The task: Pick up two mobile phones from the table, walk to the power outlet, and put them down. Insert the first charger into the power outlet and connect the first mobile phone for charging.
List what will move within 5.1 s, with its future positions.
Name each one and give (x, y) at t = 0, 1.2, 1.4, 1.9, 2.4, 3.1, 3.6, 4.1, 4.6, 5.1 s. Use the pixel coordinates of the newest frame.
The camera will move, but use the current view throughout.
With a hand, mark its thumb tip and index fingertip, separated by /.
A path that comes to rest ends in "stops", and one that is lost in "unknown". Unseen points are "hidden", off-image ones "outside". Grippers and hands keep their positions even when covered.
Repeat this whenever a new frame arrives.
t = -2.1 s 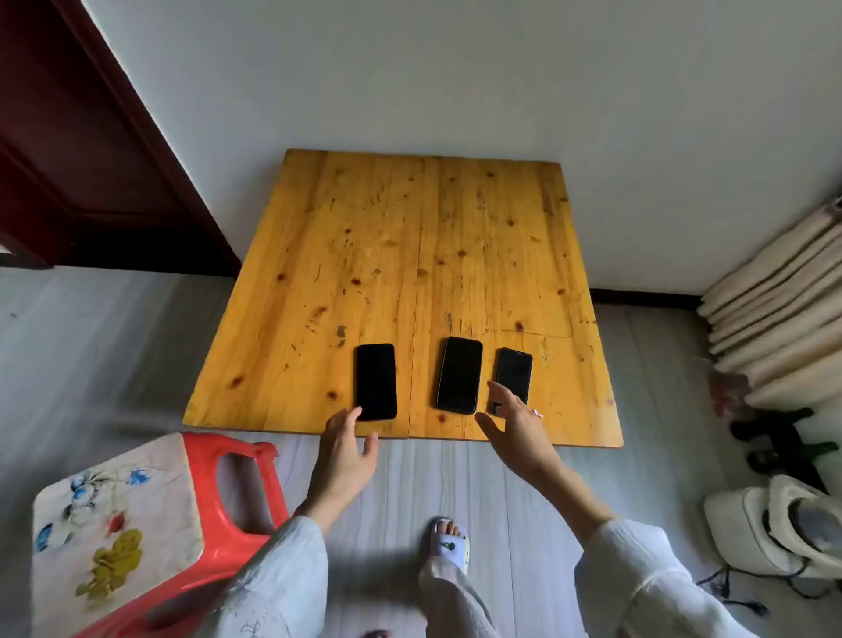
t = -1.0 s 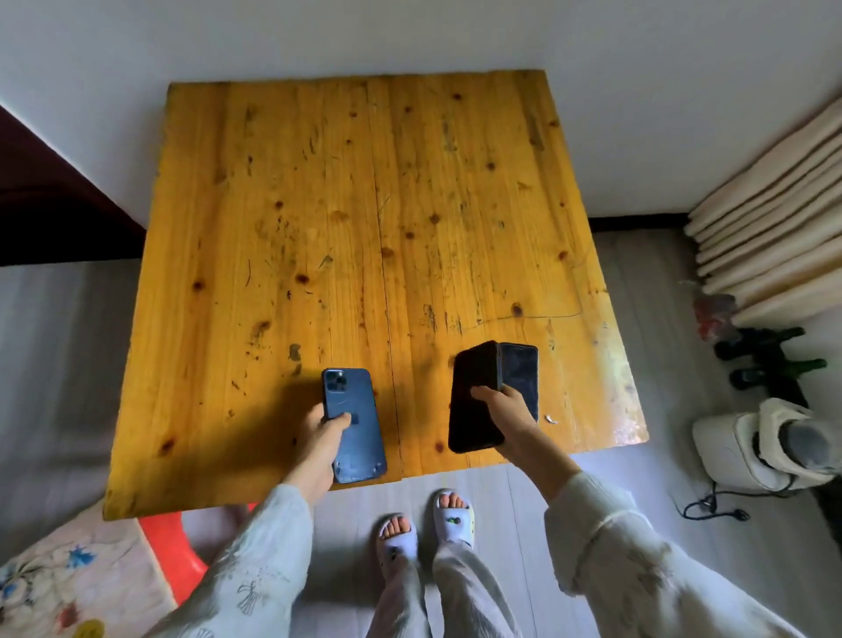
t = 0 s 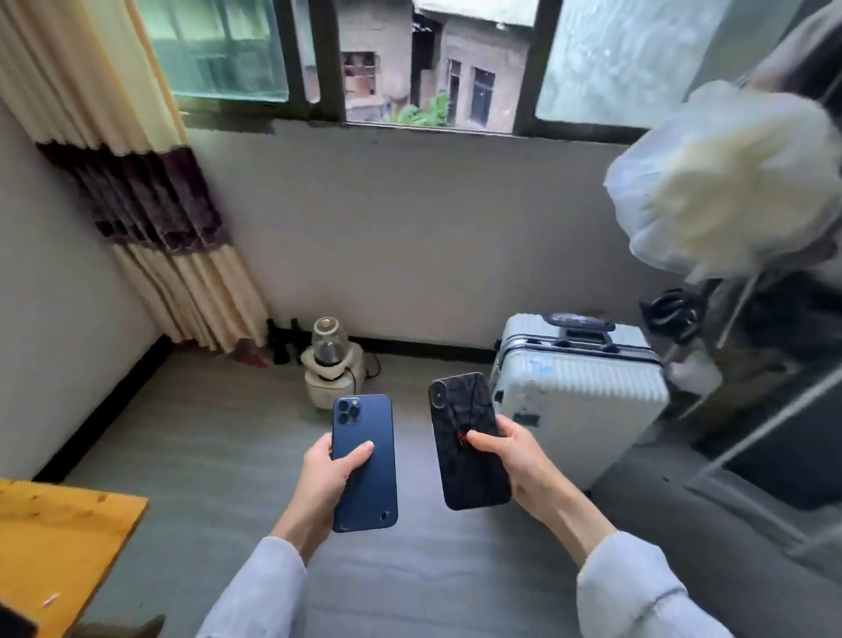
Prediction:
blue smartphone: (364, 462) outside outside outside outside outside outside outside outside outside
black smartphone with spider case: (470, 441) outside outside outside outside outside outside outside outside outside
left hand: (372, 444)/(366, 440) outside outside outside outside outside outside outside outside outside
right hand: (465, 439)/(458, 425) outside outside outside outside unknown

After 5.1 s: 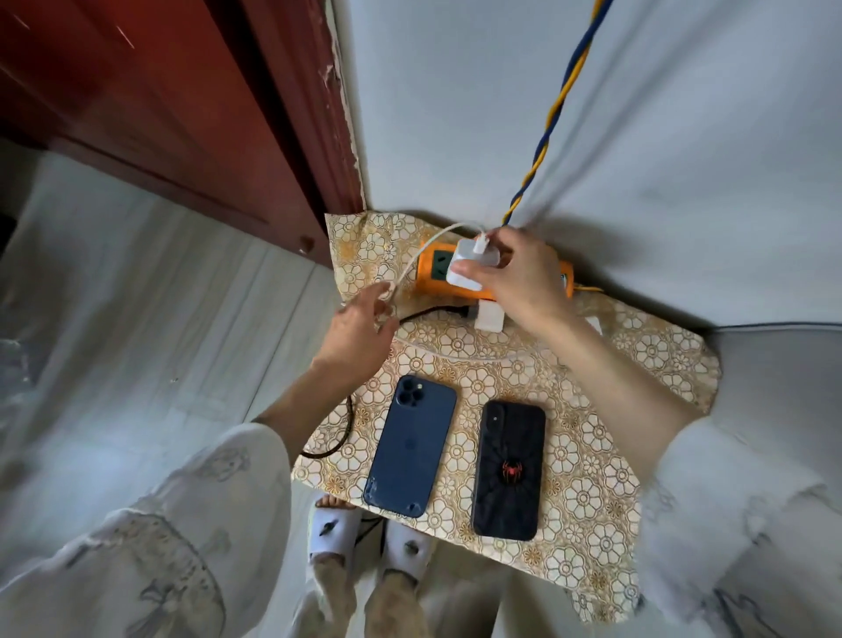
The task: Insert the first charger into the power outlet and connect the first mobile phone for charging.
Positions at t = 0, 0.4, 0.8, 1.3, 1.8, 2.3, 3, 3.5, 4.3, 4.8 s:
slim white charger plug: (471, 264) (473, 248) (467, 259) (460, 259) stops
thin white charging cable: (392, 292) (377, 311) (377, 310) (376, 307) (379, 301) (364, 301) (363, 316) (363, 316) (326, 393) (302, 480)
left hand: (396, 317)/(389, 280) (371, 337)/(379, 299) (371, 340)/(377, 304) (367, 341)/(374, 300) (370, 332)/(373, 304) (358, 337)/(365, 307) (400, 318)/(435, 255) (406, 329)/(446, 254) (294, 441)/(299, 436) (249, 414)/(276, 393)
right hand: (450, 261)/(471, 246) (462, 223)/(492, 233) (457, 231)/(486, 244) (448, 276)/(461, 234) (447, 272)/(464, 236) (443, 277)/(458, 242) (446, 277)/(452, 240) (462, 252)/(468, 244) (367, 444)/(361, 462) (295, 505)/(290, 522)

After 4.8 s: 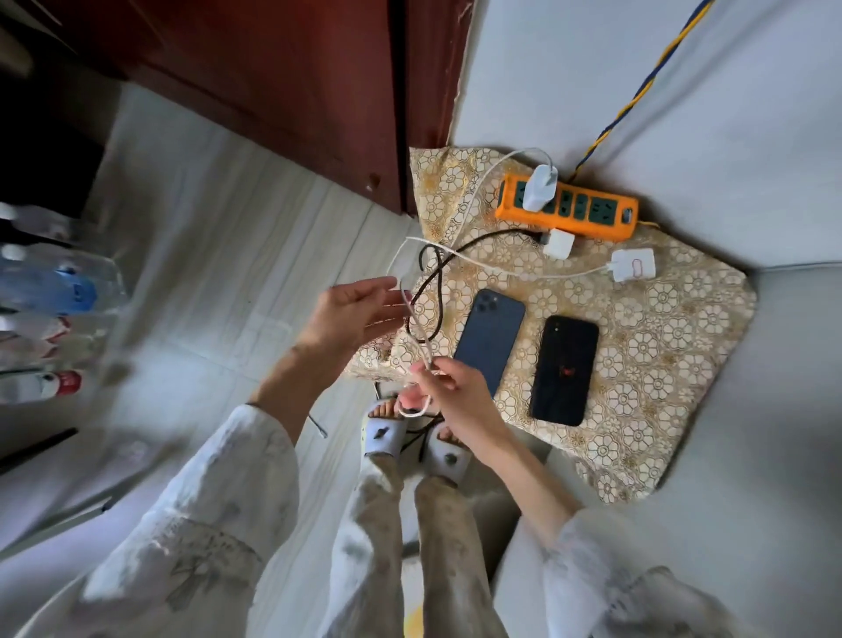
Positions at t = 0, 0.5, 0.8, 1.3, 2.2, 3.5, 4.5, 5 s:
thin white charging cable: (424, 349) (482, 385) (439, 411) (477, 417) (511, 425) (474, 426) (449, 390) (453, 384)
left hand: (384, 297)/(400, 285) (451, 445)/(449, 426) (393, 431)/(394, 416) (435, 420)/(434, 361) (501, 460)/(428, 351) (446, 439)/(433, 443) (372, 396)/(383, 410) (382, 411)/(394, 426)
right hand: (416, 368)/(410, 381) (475, 392)/(463, 399) (495, 440)/(492, 440) (516, 449)/(512, 410) (536, 453)/(526, 419) (487, 422)/(485, 379) (460, 325)/(541, 320) (456, 357)/(527, 318)

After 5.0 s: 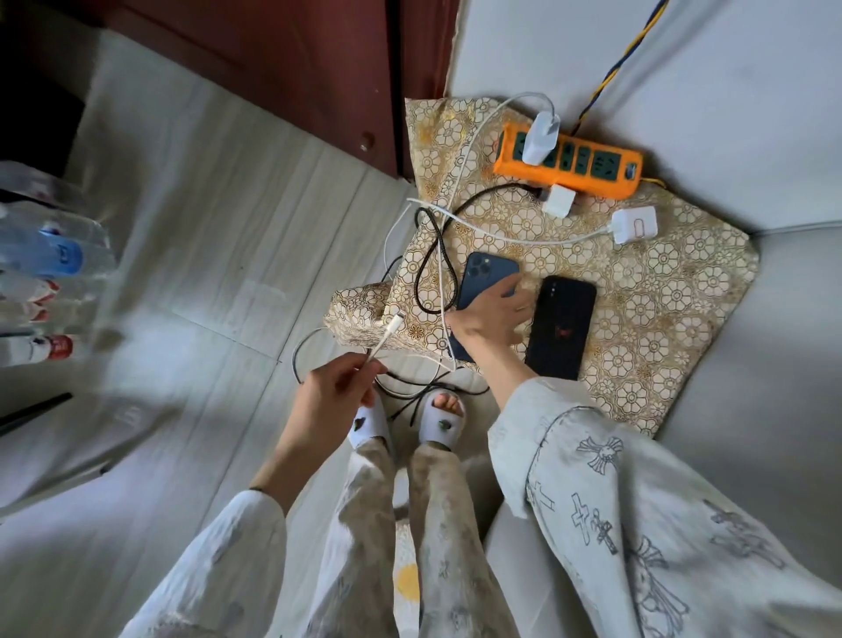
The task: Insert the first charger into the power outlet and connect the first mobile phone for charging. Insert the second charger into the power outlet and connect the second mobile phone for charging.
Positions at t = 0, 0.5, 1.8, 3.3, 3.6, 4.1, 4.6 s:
blue smartphone: (482, 305) (482, 310) (516, 295) (502, 334) (497, 322) stops
square white charger plug: (634, 225) (634, 225) (634, 225) (634, 225) (634, 225) (634, 225) (601, 226)
thin white charging cable: (445, 335) (449, 342) (454, 316) (443, 335) (438, 311) (450, 313) (450, 313)
white charging cable: (410, 200) (410, 200) (410, 200) (410, 200) (410, 200) (410, 200) (439, 213)
left hand: (373, 363)/(385, 378) (399, 359)/(420, 366) (451, 357)/(468, 340) (405, 349)/(410, 334) (440, 307)/(407, 276) (394, 285)/(391, 275) (435, 260)/(443, 200)
right hand: (449, 317)/(522, 277) (460, 309)/(522, 303) (531, 301)/(531, 301) (518, 334)/(520, 328) (511, 316)/(508, 332) (563, 279)/(569, 264) (548, 239)/(545, 231)

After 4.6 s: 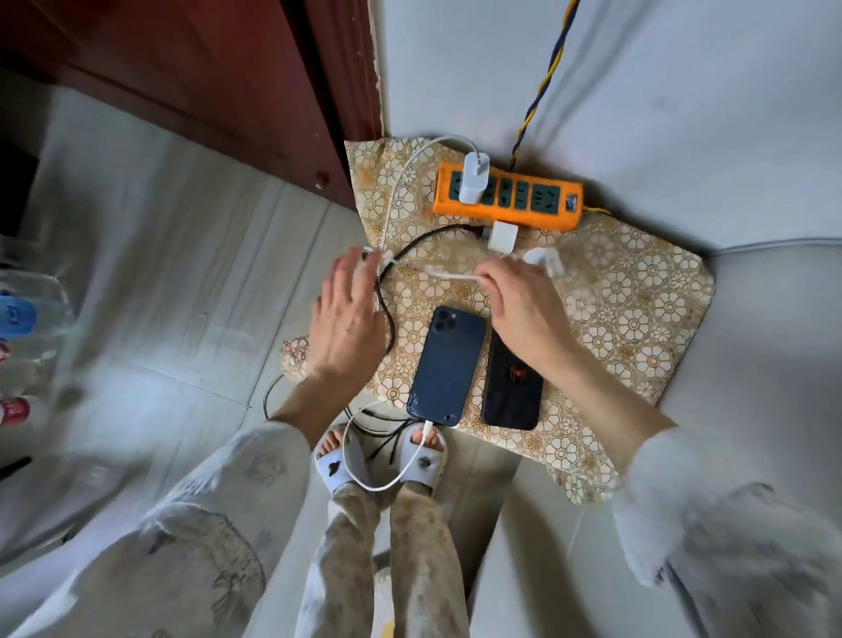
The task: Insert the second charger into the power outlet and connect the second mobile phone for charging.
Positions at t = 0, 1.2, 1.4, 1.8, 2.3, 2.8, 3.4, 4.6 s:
square white charger plug: (543, 262) (456, 277) (430, 315) (373, 364) (342, 407) (339, 426) (313, 429) (299, 401)
white charging cable: (382, 257) (321, 281) (295, 318) (251, 324) (223, 365) (212, 393) (224, 413) (188, 401)
left hand: (371, 311)/(373, 249) (277, 313)/(290, 315) (246, 356)/(264, 356) (214, 378)/(236, 378) (174, 409)/(193, 406) (159, 438)/(179, 427) (180, 454)/(193, 452) (126, 442)/(139, 429)
right hand: (487, 281)/(484, 272) (476, 229)/(473, 252) (442, 263)/(454, 294) (374, 294)/(396, 325) (320, 374)/(346, 364) (338, 385)/(333, 379) (316, 391)/(337, 379) (321, 366)/(330, 360)

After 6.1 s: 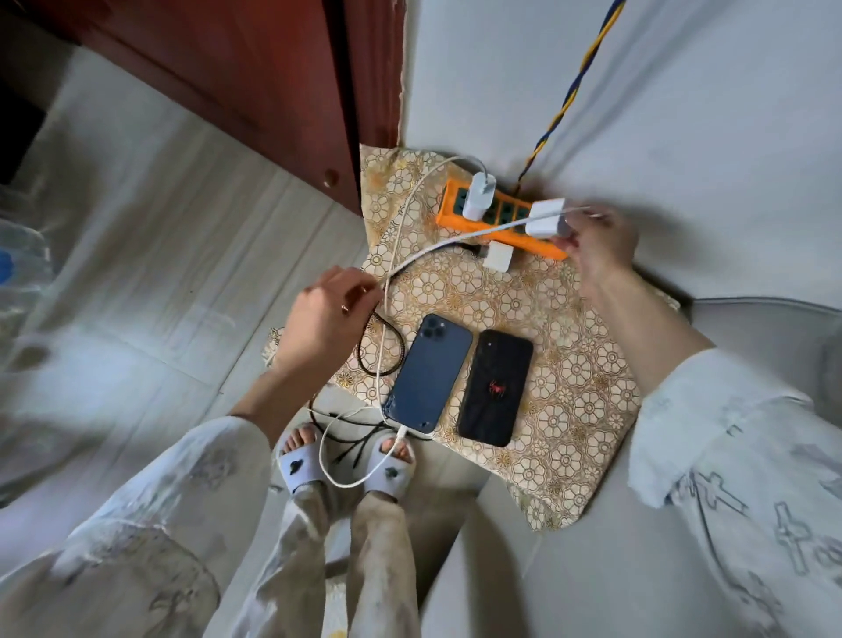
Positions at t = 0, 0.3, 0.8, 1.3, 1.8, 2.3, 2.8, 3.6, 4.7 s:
square white charger plug: (546, 218) (526, 209) (519, 205) stops
white charging cable: (401, 266) (393, 262) (376, 251) (366, 248) (319, 276) (320, 336) (191, 201) hidden hidden
left hand: (379, 287)/(377, 282) (371, 280)/(370, 277) (353, 281)/(355, 279) (348, 280)/(350, 277) (309, 305)/(311, 306) (234, 280)/(271, 258) (219, 264)/(238, 271) unknown
right hand: (562, 216)/(569, 209) (542, 211)/(551, 197) (511, 217)/(534, 180) (504, 221)/(521, 190) (403, 350)/(401, 331) (311, 337)/(295, 340) (350, 251)/(338, 235) unknown

